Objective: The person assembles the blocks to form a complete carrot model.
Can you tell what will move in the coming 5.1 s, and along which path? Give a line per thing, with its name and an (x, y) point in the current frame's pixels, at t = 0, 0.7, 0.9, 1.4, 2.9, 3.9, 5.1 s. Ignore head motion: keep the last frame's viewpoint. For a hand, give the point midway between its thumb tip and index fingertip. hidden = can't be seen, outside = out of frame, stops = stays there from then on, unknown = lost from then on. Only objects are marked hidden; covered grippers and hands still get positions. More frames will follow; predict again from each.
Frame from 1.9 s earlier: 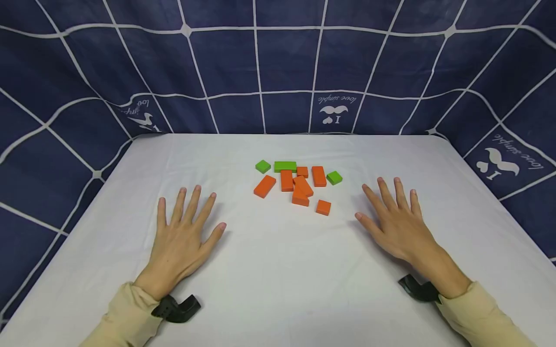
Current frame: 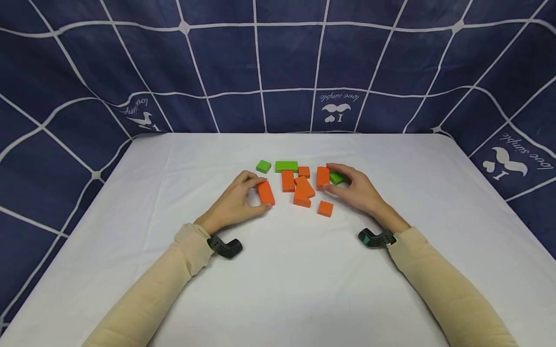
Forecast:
orange rectangular block: (266, 194) (266, 223) (268, 225) (274, 231) stops
orange rectangular block: (323, 177) (320, 196) (316, 204) (298, 233) (287, 229) stops
left hand: (264, 195) (266, 226) (268, 230) (274, 236) stops
right hand: (324, 177) (322, 196) (315, 207) (294, 235) (283, 230) (283, 181) (293, 182)

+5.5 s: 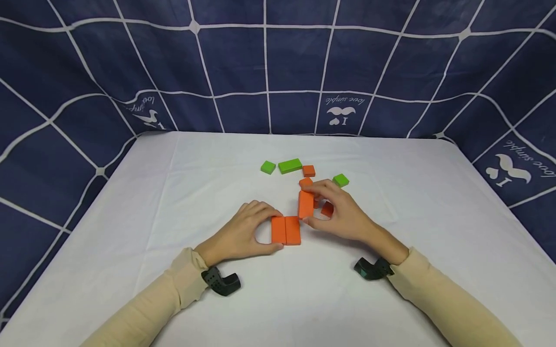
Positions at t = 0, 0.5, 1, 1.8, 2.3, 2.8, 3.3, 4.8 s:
orange rectangular block: (306, 205) (309, 226) stops
small orange square block: (328, 209) (328, 209) (328, 209) (328, 209) (328, 209) (328, 209) (333, 206) (293, 240)
right hand: (301, 206) (303, 229) (302, 232) (300, 229) (300, 229) (322, 211) (331, 211) (291, 247)

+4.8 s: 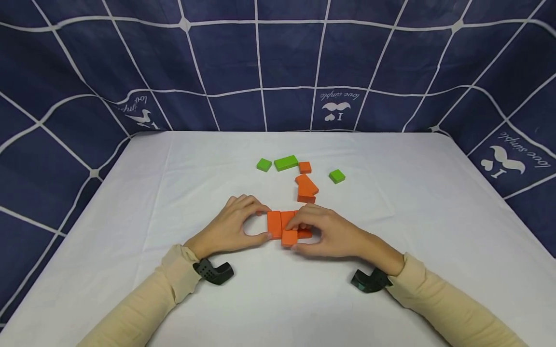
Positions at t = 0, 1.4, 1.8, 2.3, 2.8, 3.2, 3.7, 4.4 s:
right hand: (287, 244) (283, 253) (283, 254) (286, 227) (298, 185) (305, 165) (308, 167) (311, 171)

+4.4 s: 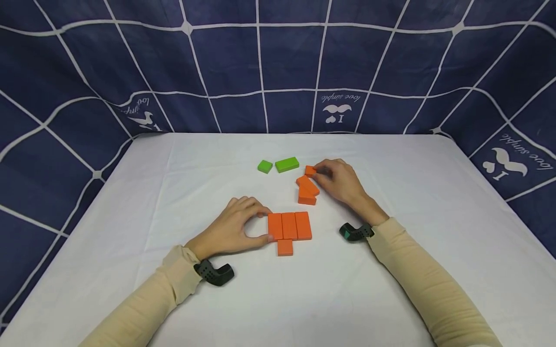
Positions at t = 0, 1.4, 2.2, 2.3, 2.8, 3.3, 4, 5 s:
small orange square block: (310, 171) (309, 189) (305, 218) (305, 221) (302, 239) (301, 247) stops
right hand: (312, 172) (314, 191) (310, 224) (310, 229) (307, 247) (304, 255) stops

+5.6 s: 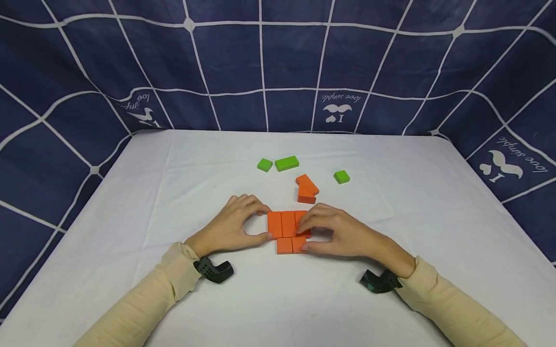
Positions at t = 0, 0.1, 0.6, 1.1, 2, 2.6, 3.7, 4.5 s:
orange rectangular block: (307, 185) (307, 185) (307, 185) (309, 185) (318, 188) (322, 186) (297, 239) (294, 259)
right hand: (298, 244) (297, 238) (309, 195) (314, 192) (322, 193) (328, 191) (304, 242) (300, 265)

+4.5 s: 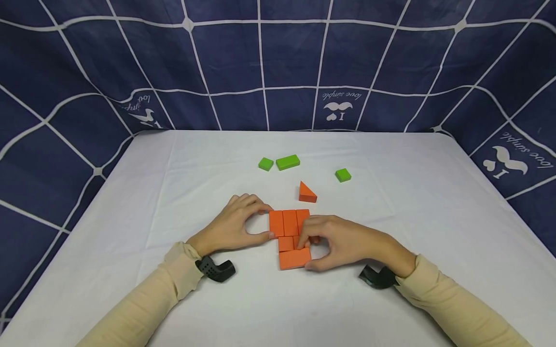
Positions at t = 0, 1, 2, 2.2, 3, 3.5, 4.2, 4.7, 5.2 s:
orange triangular block: (306, 193) (306, 193) (306, 193) (306, 193) (306, 192) (306, 193) (306, 195) (302, 200) (297, 214)
right hand: (301, 264) (295, 267) (297, 232) (301, 214) (315, 196) (317, 197) (319, 197) (315, 202) (311, 214)

